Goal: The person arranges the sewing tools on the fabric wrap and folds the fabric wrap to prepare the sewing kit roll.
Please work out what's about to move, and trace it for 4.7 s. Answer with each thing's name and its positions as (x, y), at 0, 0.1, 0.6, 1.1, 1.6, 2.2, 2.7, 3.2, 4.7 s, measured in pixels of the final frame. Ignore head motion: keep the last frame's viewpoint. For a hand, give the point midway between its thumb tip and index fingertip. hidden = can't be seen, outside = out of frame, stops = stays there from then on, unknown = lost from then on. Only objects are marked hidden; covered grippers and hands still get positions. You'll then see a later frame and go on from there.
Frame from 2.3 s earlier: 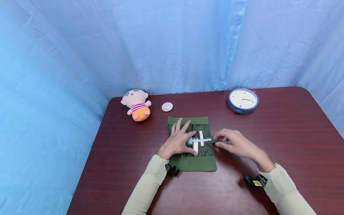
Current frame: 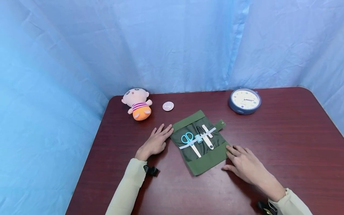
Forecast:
green fabric sewing kit wrap: (199, 142) (199, 142) (203, 141) (204, 140) (204, 136) stops
left hand: (172, 134) (172, 136) (172, 146) (174, 155) (177, 159) (179, 160) (184, 153) (184, 153) (181, 145)
right hand: (226, 159) (228, 157) (232, 144) (230, 135) (226, 127) (226, 125) (224, 138) (228, 154) (229, 144)

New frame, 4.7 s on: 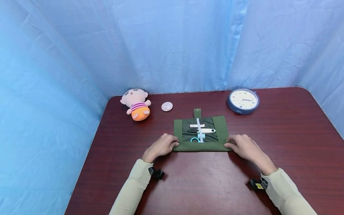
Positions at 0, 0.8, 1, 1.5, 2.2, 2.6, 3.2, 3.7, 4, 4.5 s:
green fabric sewing kit wrap: (202, 135) (202, 135) (202, 135) (202, 135) (201, 135) (199, 138) (196, 143) stops
right hand: (227, 144) (229, 142) (226, 142) (223, 147) (222, 145) (220, 148) (216, 149) (215, 146) (214, 145) (214, 140)

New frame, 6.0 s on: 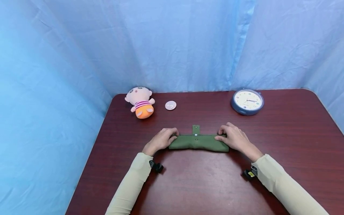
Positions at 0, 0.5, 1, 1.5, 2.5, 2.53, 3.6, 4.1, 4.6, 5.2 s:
left hand: (180, 136) (180, 136) (186, 137) (204, 152) stops
right hand: (219, 136) (217, 136) (212, 142) (211, 141) (200, 127) (199, 127) (200, 135) (199, 138) (200, 140) (202, 140)

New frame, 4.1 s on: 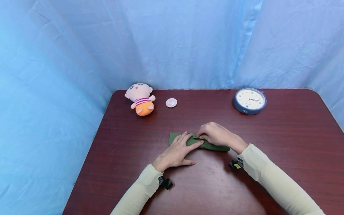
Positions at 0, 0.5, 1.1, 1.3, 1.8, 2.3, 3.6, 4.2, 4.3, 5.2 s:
right hand: (200, 137) (200, 139) (203, 139) (203, 143) (202, 145) (201, 144) (201, 143) (202, 144) (203, 143) (208, 150)

